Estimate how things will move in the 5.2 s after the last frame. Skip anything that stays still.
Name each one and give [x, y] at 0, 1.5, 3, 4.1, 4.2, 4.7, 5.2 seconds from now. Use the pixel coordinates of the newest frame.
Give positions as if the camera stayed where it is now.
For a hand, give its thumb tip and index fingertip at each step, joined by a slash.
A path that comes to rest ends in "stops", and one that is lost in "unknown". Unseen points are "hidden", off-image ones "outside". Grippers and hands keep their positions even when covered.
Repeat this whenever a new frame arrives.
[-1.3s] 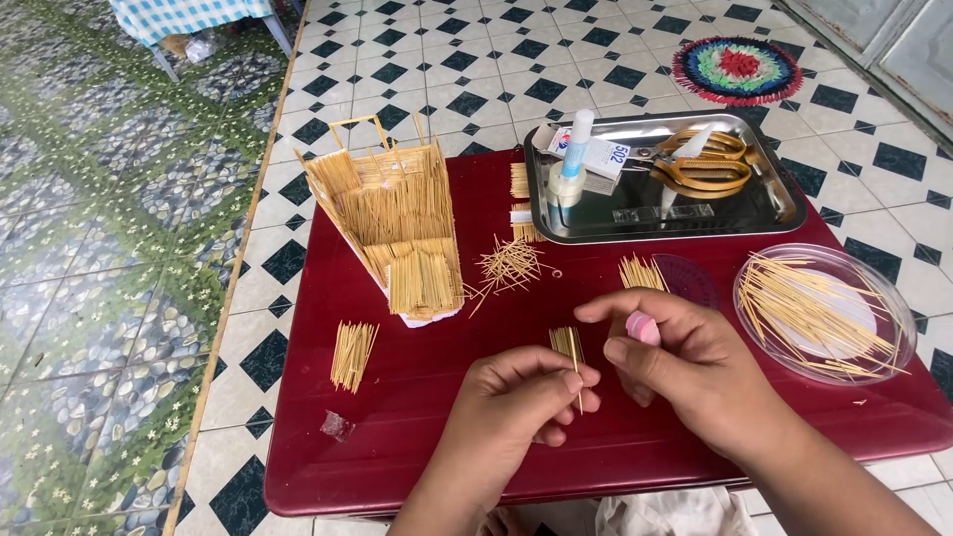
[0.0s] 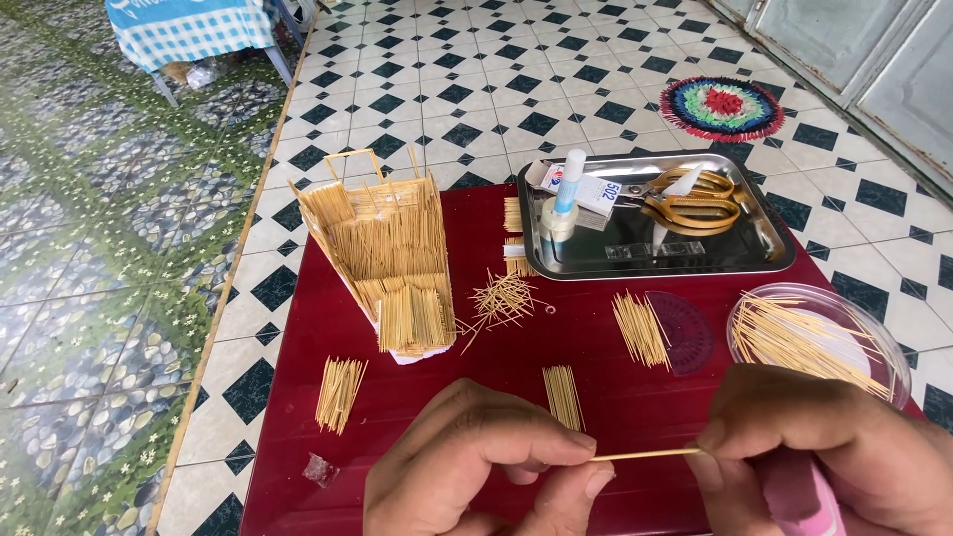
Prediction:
pink nail file: [797, 494] [686, 341] [794, 334] [619, 396] [594, 395] [582, 410] [592, 364]
wooden toothpick: hidden hidden hidden [550, 393] [560, 395] [577, 413] [575, 414]
left hand: [612, 442]/[584, 451] [512, 378]/[517, 358] [512, 381]/[525, 365] [559, 404]/[563, 403] [568, 413]/[572, 409] [584, 430]/[584, 434] [582, 435]/[582, 435]
right hand: [699, 459]/[709, 425] [678, 341]/[688, 337] [774, 332]/[807, 367] [607, 381]/[599, 399] [602, 402]/[582, 414] [595, 421]/[585, 424] [604, 378]/[589, 383]

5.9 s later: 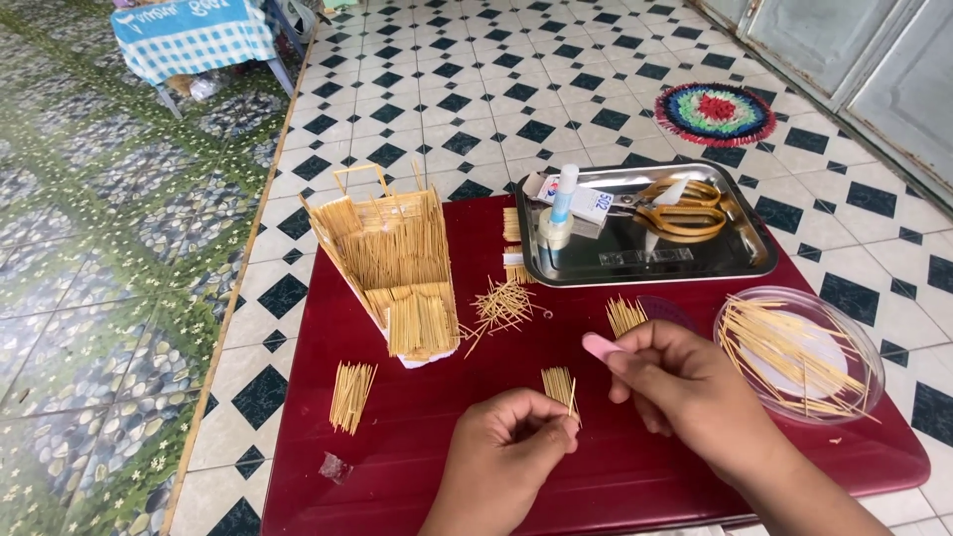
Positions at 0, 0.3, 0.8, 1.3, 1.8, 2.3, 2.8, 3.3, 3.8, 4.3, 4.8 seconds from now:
pink nail file: [605, 350] [605, 377] [578, 406] [582, 370] [578, 398] [626, 376] [621, 410] [618, 413] stops
right hand: [608, 356]/[609, 368] [611, 385]/[601, 389] [589, 406]/[588, 419] [585, 379]/[589, 393] [595, 402]/[589, 413] [607, 407]/[593, 371] [574, 470]/[556, 371] stops

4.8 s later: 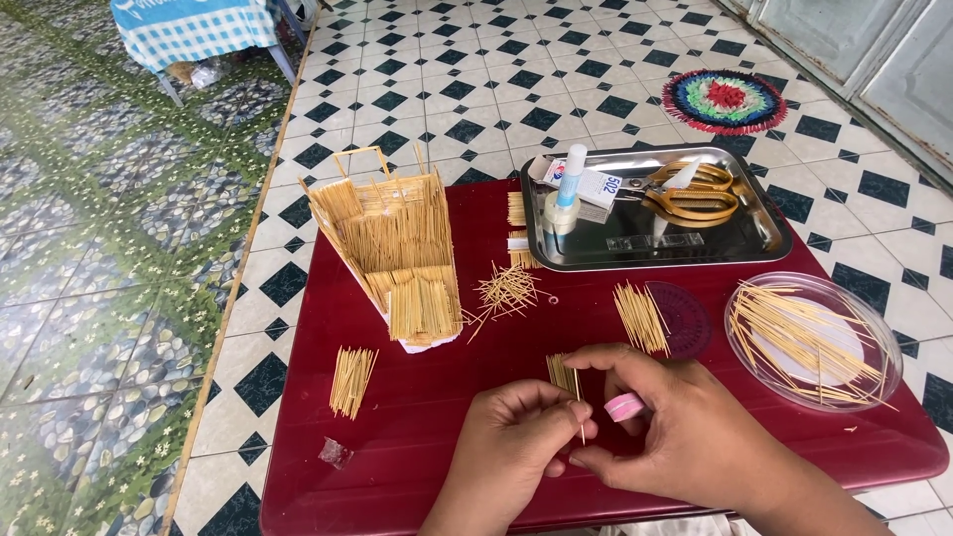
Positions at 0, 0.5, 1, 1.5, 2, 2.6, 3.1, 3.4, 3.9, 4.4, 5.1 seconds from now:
left hand: [585, 405]/[592, 417] [590, 409]/[587, 420] [586, 406]/[585, 419] [588, 406]/[585, 417] [590, 407]/[585, 417] [584, 403]/[591, 412] [593, 408]/[584, 414] [579, 392]/[578, 401] [573, 390]/[577, 398] [580, 397]/[569, 405] [579, 401]/[583, 407]
right hand: [585, 459]/[561, 366] [583, 457]/[562, 366] [590, 455]/[567, 364] [590, 453]/[567, 366] [585, 457]/[562, 366] [579, 456]/[561, 366] [579, 458]/[561, 367] [581, 468]/[574, 349] [587, 458]/[576, 347] [586, 457]/[576, 347] [573, 476]/[560, 357]

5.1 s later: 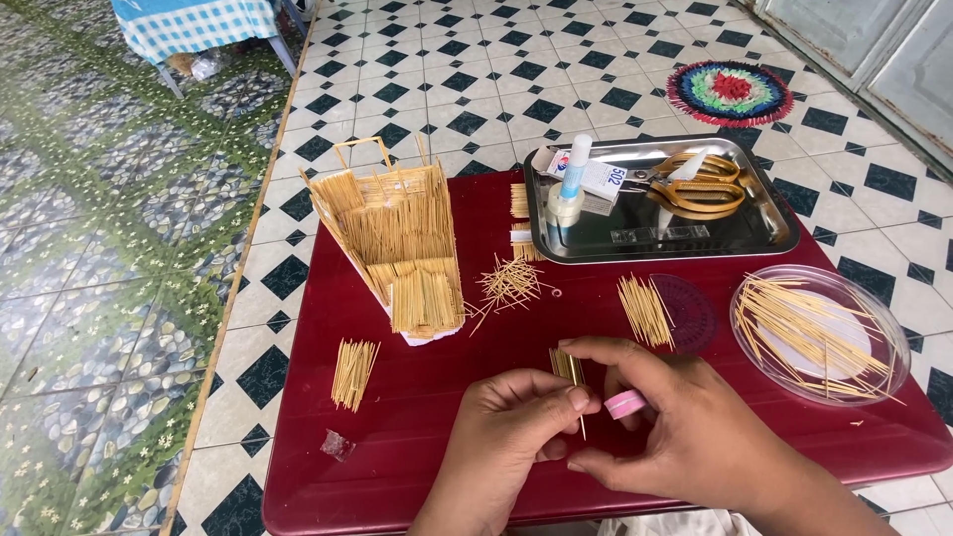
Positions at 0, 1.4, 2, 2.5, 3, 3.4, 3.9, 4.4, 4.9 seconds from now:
pink nail file: [625, 404] [629, 405] [632, 404] [631, 403] [628, 404] [641, 378] [676, 335] [840, 290] [800, 314]
wooden toothpick: [578, 398] [576, 396] [582, 398] [582, 402] [583, 403] [537, 386] [553, 382] hidden hidden
left hand: [582, 394]/[587, 401] [582, 392]/[587, 399] [571, 378]/[583, 398] [582, 392]/[587, 405] [585, 393]/[592, 405] [538, 383]/[548, 389] [544, 388]/[556, 376] [543, 391]/[552, 368] [544, 389]/[558, 376]
right hand: [575, 470]/[563, 351] [575, 459]/[567, 345] [572, 460]/[565, 353] [577, 457]/[570, 359] [572, 463]/[567, 356] [596, 406]/[592, 327] [643, 354]/[631, 317] [802, 306]/[829, 314] [772, 329]/[825, 348]

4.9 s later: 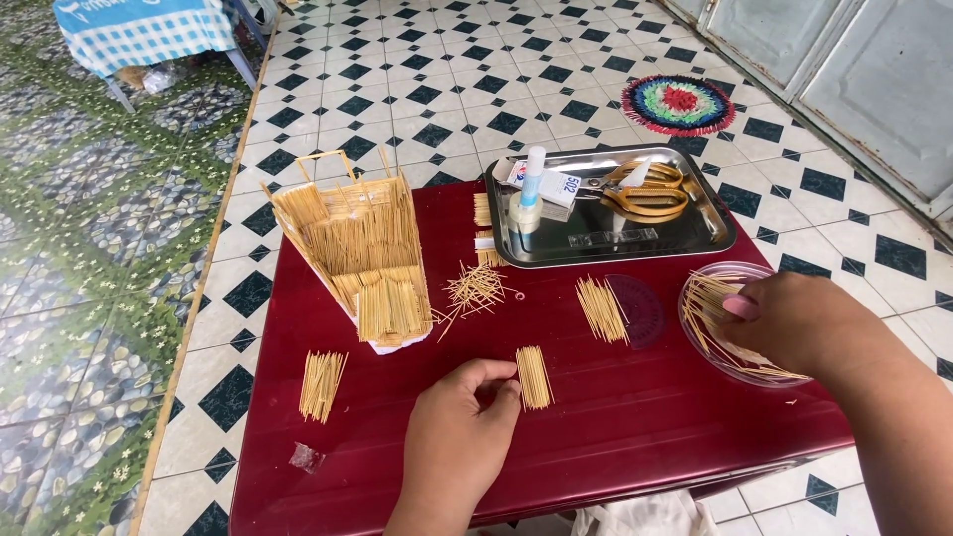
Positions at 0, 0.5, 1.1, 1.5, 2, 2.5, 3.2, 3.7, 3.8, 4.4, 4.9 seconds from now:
pink nail file: [740, 307] [752, 274] [599, 350] [608, 374] [611, 388] [610, 398] [597, 396] [527, 292] [562, 289] [768, 279] [751, 277]
wooden toothpick: hidden hidden [548, 374] [553, 376] [531, 371] [528, 371] [536, 361] hidden hidden hidden hidden
left hand: [510, 388]/[522, 376] [512, 382]/[525, 373] [553, 395]/[556, 401] [541, 384]/[530, 382] [520, 373]/[495, 380] [521, 373]/[493, 401] [532, 372]/[533, 386] [436, 351]/[456, 350] [438, 352]/[458, 352] [449, 355]/[465, 351] [447, 357]/[463, 352]
right hand: [717, 322]/[763, 337] [706, 290]/[708, 302] [552, 368]/[556, 370] [562, 385]/[566, 385] [553, 388]/[554, 379] [551, 393]/[557, 387] [550, 385]/[551, 375] [517, 293]/[511, 254] [543, 298]/[539, 267] [738, 288]/[778, 304] [735, 275]/[753, 294]

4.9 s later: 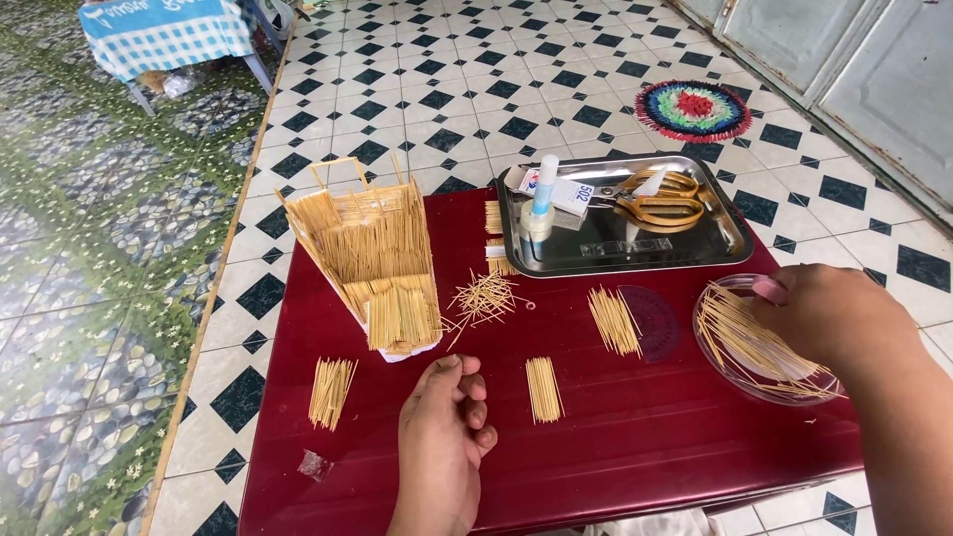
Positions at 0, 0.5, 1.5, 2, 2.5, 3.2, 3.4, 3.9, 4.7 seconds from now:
pink nail file: [768, 289] [702, 294] [601, 355] [560, 351] [579, 341] [589, 334] [592, 330] [602, 344] [603, 344]
wooden toothpick: hidden hidden [549, 388] [530, 382] [535, 375] [536, 374] [539, 376] [547, 376] [548, 369]
left hand: [455, 366]/[472, 362] [505, 372]/[523, 369] [555, 400]/[560, 385] [533, 380]/[546, 383] [545, 392]/[546, 383] [543, 390]/[544, 385] [543, 392]/[542, 386] [543, 394]/[539, 386] [533, 384]/[531, 380]
right hand: [752, 287]/[771, 307] [664, 310]/[657, 314] [557, 368]/[542, 371] [569, 362]/[556, 376] [574, 350]/[562, 360] [585, 347]/[570, 355] [586, 342]/[569, 349] [568, 366]/[563, 365] [572, 366]/[565, 361]

